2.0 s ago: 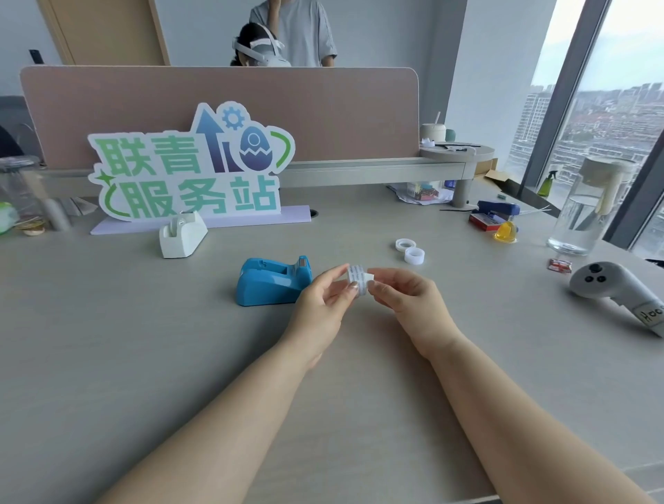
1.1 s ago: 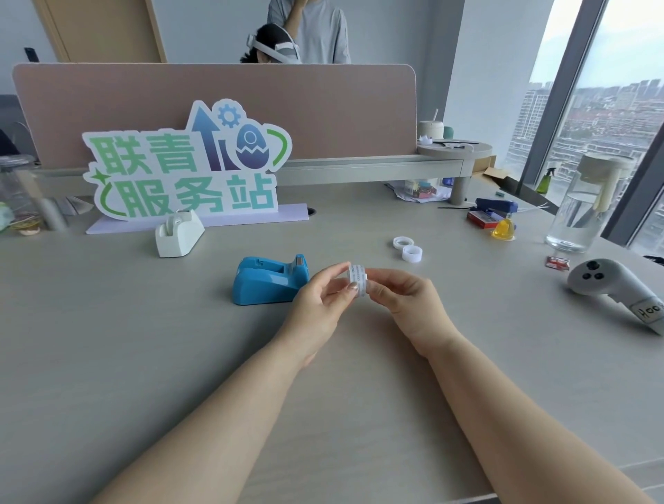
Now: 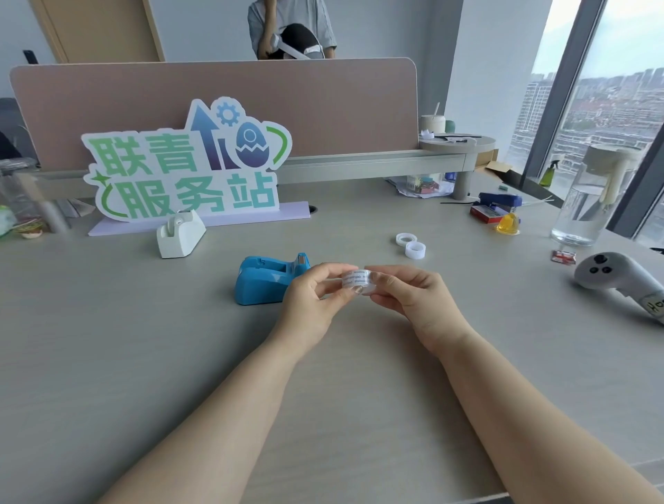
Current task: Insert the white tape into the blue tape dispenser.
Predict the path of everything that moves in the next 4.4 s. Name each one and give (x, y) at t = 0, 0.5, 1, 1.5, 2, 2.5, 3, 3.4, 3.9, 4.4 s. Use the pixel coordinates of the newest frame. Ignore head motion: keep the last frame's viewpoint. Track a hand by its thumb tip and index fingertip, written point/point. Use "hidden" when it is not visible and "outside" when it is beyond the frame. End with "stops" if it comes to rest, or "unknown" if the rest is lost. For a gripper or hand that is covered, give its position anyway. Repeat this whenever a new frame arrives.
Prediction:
white tape roll: (358, 281) (361, 281) (361, 281) (342, 280) (255, 248) (254, 247) (251, 259) (255, 263) (259, 262) (261, 262)
left hand: (360, 286)/(360, 269) (365, 284)/(363, 269) (361, 283)/(361, 266) (332, 277)/(324, 260) (249, 265)/(250, 239) (242, 250)/(246, 238) (248, 264)/(247, 245) (261, 281)/(254, 250) (258, 281)/(252, 247) (253, 284)/(253, 261)
right hand: (373, 275)/(362, 271) (384, 284)/(367, 278) (388, 286)/(369, 280) (352, 286)/(352, 268) (270, 242)/(265, 243) (264, 248)/(261, 231) (263, 257)/(255, 252) (263, 258)/(258, 251) (271, 257)/(267, 251) (272, 262)/(275, 249)

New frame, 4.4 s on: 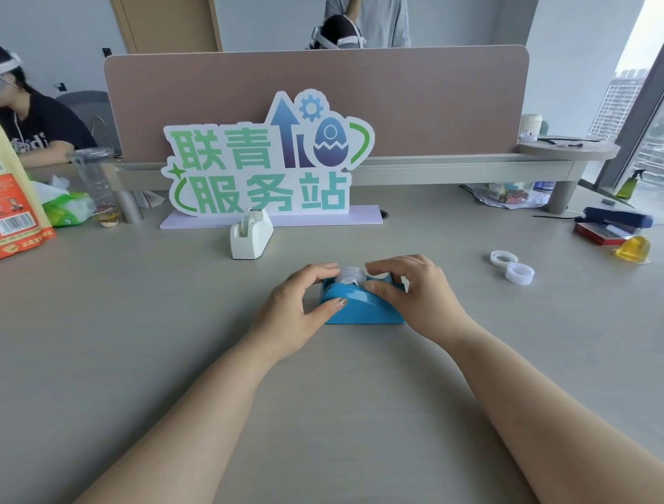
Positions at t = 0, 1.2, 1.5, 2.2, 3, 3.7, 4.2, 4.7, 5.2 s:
left hand: (340, 302)/(340, 275) (341, 301)/(344, 271) (341, 301)/(344, 273) (341, 301)/(345, 266) (339, 303)/(337, 265) (341, 301)/(344, 267) (340, 303)/(343, 267) (339, 301)/(346, 262) (341, 301)/(343, 260)
right hand: (365, 278)/(366, 263) (371, 259)/(368, 270) (364, 255)/(370, 286) (376, 259)/(385, 275) (408, 261)/(413, 273) (412, 269)/(417, 282) (400, 277)/(410, 290) (405, 287)/(409, 294) (427, 312)/(392, 281)

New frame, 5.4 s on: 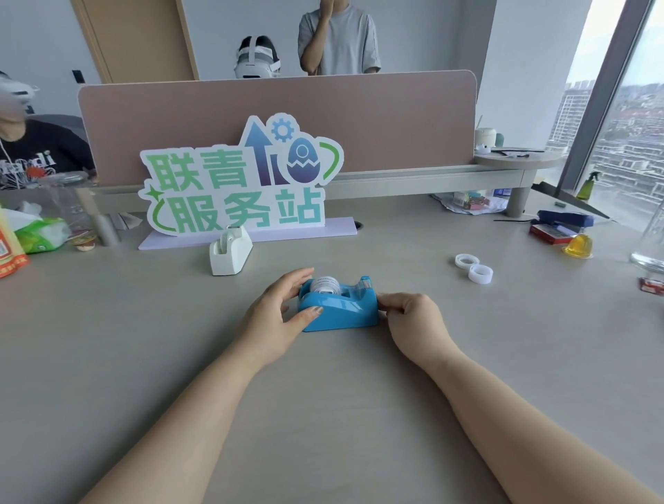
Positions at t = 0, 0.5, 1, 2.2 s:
white tape roll: (326, 287) (326, 287) (326, 287) (259, 246)
blue tape dispenser: (339, 308) (339, 308) (339, 307) (260, 255)
left hand: (318, 309)/(314, 270) (318, 310)/(309, 269) (323, 309)/(315, 280) (220, 261)/(215, 265)
right hand: (398, 316)/(362, 297) (400, 317)/(361, 293) (398, 314)/(371, 298) (260, 268)/(275, 260)

